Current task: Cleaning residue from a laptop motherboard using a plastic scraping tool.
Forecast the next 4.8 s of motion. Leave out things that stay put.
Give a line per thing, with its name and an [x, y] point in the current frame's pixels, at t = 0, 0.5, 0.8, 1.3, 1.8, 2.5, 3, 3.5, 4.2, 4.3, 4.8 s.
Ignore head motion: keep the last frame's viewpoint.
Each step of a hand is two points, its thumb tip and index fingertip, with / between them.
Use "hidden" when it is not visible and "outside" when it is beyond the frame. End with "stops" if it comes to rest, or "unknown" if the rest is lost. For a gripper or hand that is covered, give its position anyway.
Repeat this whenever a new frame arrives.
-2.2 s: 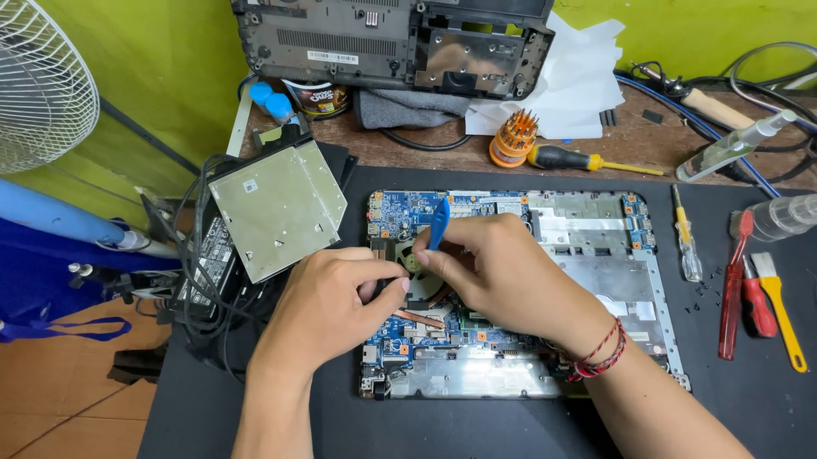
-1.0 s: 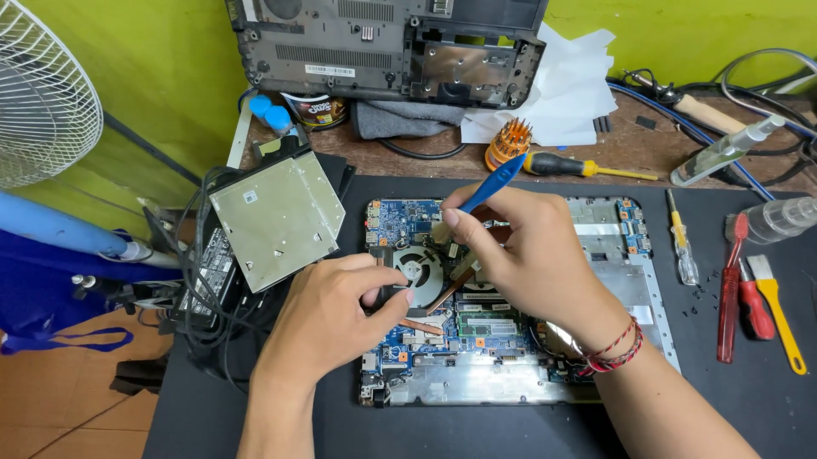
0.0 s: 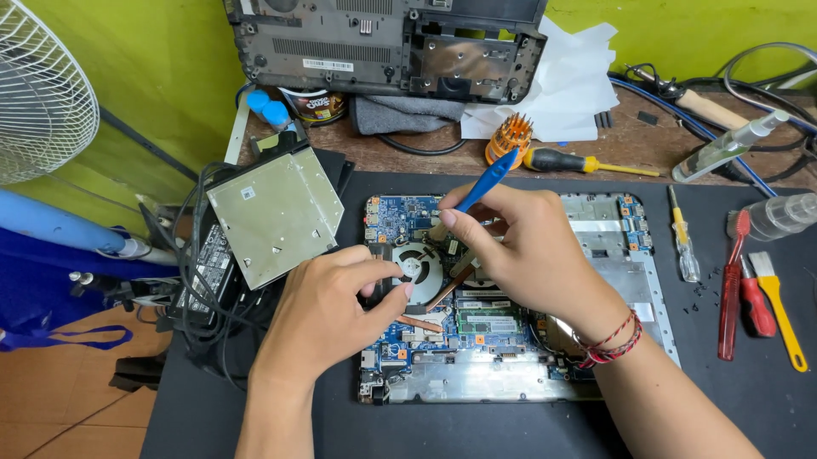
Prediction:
small blue-handled brush: [472, 196] [431, 227] [428, 237] [417, 241] [428, 229] [411, 255] [468, 186] [463, 191] [430, 236] stops
left hand: [404, 288]/[403, 280] [402, 288]/[405, 280] [405, 288]/[405, 278] [403, 290]/[405, 278] [404, 289]/[404, 280] [375, 242]/[382, 269] [400, 264]/[392, 297] [414, 284]/[410, 290] [418, 287]/[408, 287] [417, 283]/[407, 276] [422, 282]/[408, 262]
right hand: [446, 214]/[444, 221] [417, 249]/[414, 247] [415, 251]/[405, 247] [405, 257]/[401, 263] [416, 240]/[406, 240] [393, 262]/[382, 261] [444, 213]/[438, 208] [439, 219]/[432, 216] [425, 251]/[418, 256] [423, 253]/[419, 256] [430, 250]/[425, 254]

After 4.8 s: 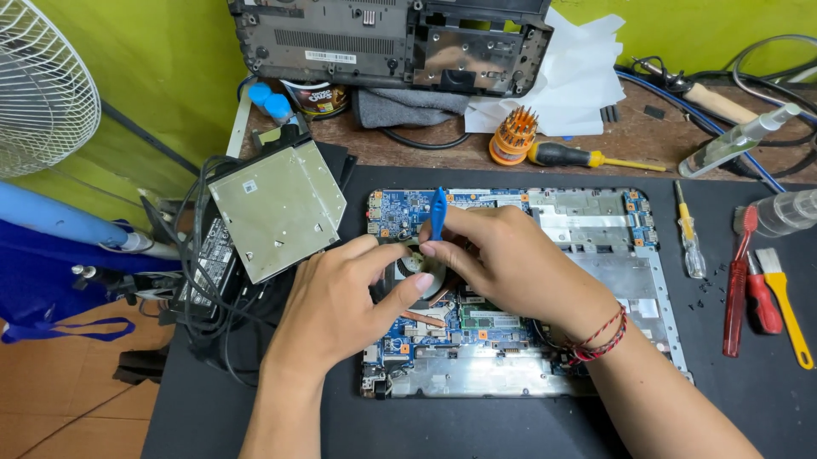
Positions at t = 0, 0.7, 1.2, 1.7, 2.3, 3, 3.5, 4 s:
small blue-handled brush: [435, 228] [448, 207] [428, 242] [423, 250] [418, 249] [423, 244] [411, 258] [407, 254]
left hand: [424, 277]/[411, 257] [429, 276]/[409, 256] [411, 262]/[410, 265] [399, 254]/[400, 286] [393, 249]/[373, 301] [382, 250]/[374, 300] [376, 250]/[393, 279] [380, 246]/[370, 298]
right hand: [432, 245]/[428, 248] [436, 235]/[431, 234] [429, 243]/[424, 249] [423, 266]/[418, 276] [421, 263]/[421, 273] [411, 258]/[404, 268] [409, 269]/[416, 282] [411, 265]/[418, 278]

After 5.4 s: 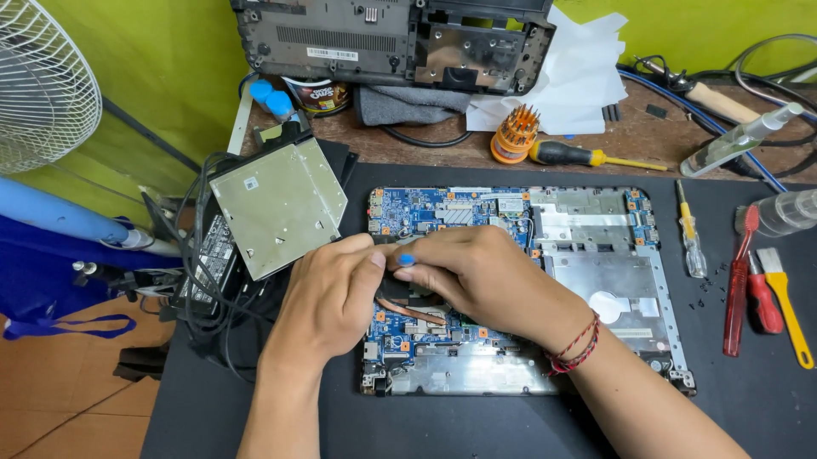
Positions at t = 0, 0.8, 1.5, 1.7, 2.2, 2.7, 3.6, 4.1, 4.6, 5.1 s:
small blue-handled brush: [406, 260] [449, 212] [433, 222] [429, 227] [428, 234] [426, 230] [403, 254] [411, 247] [406, 253] [414, 236]
left hand: [379, 244]/[362, 297] [377, 249]/[405, 252] [404, 252]/[416, 252] [411, 255]/[416, 252] [423, 257]/[418, 250] [423, 264]/[412, 254] [369, 243]/[379, 292] stops
right hand: [400, 269]/[401, 280] [429, 233]/[424, 235] [424, 243]/[424, 250] [423, 248]/[429, 257] [425, 248]/[430, 260] [420, 247]/[422, 257] [402, 269]/[405, 279] [399, 258]/[397, 267] [400, 265]/[401, 272] [404, 255]/[407, 264]

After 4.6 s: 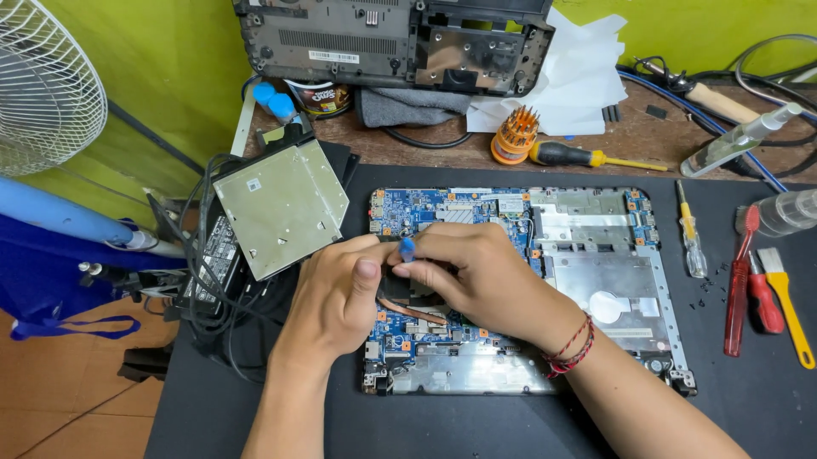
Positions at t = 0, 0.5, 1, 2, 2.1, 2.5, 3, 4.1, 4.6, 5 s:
small blue-handled brush: [407, 252] [415, 235] [406, 244] [406, 253] [417, 245] [420, 241] [410, 242] [413, 244] [404, 249] [429, 225]
left hand: [372, 239]/[380, 293] [373, 241]/[381, 294] [375, 239]/[376, 295] [368, 245]/[405, 264] [374, 242]/[411, 266] [370, 244]/[405, 269] [373, 243]/[409, 269] [377, 236]/[408, 272] [376, 244]/[389, 288] [374, 237]/[414, 261]
right hand: [401, 264]/[401, 271] [405, 254]/[407, 263] [400, 257]/[400, 263] [405, 272]/[399, 276] [399, 259]/[389, 260] [400, 253]/[393, 256] [406, 262]/[407, 268] [409, 262]/[405, 268] [404, 266]/[405, 273] [413, 248]/[411, 257]

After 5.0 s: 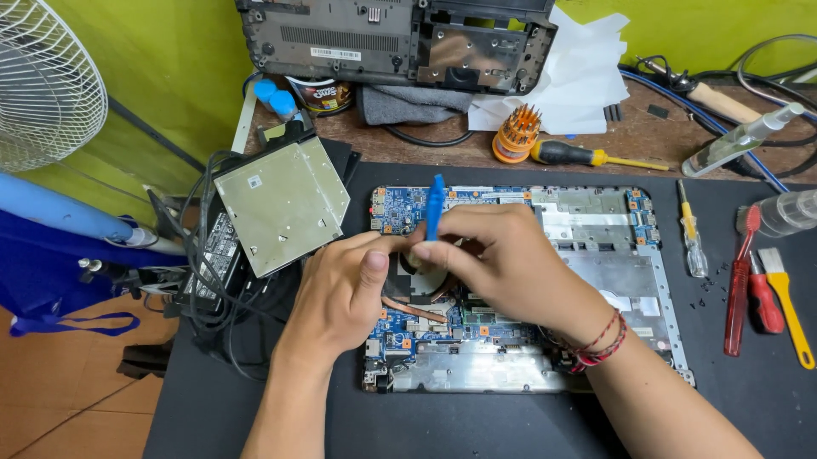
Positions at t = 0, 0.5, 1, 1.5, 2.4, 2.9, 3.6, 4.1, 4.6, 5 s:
small blue-handled brush: [431, 222] [442, 224] [424, 256] [436, 252] [438, 251] [425, 261] [422, 251] [405, 262] [407, 252] [425, 234]
left hand: [376, 234]/[416, 258] [373, 244]/[413, 246] [376, 239]/[423, 241] [377, 239]/[418, 241] [378, 238]/[418, 244] [374, 238]/[419, 243] [378, 237]/[419, 243] [380, 235]/[414, 268] [378, 242]/[385, 287] [377, 233]/[400, 283]
right hand: [415, 246]/[413, 255] [430, 241]/[418, 240] [424, 261]/[412, 270] [418, 267]/[410, 265] [418, 265]/[407, 265] [428, 256]/[414, 251] [431, 247]/[420, 238] [406, 278]/[401, 279] [409, 269]/[402, 267] [404, 253]/[399, 252]

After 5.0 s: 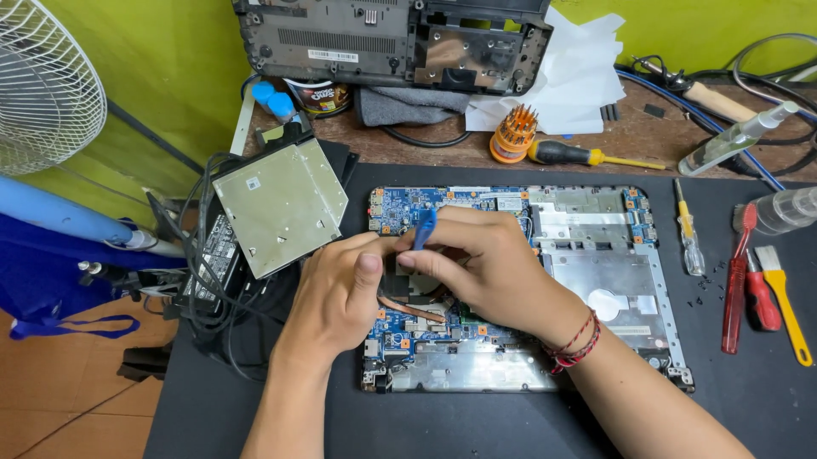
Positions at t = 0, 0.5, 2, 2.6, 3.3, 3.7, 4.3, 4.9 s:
small blue-handled brush: [421, 235] [412, 246] [395, 272] [404, 276] [390, 282] [393, 295] [449, 268] [466, 274]
left hand: [373, 234]/[397, 283] [369, 237]/[406, 266] [363, 227]/[351, 256] [361, 228]/[350, 258] [365, 228]/[351, 259] [365, 228]/[351, 259] [376, 231]/[362, 262] [378, 232]/[362, 264]
right hand: [401, 253]/[396, 253] [395, 258]/[395, 269] [391, 310]/[387, 296] [387, 309]/[394, 299] [389, 323]/[420, 326] [381, 326]/[382, 321] [429, 308]/[428, 299] [452, 301]/[464, 313]

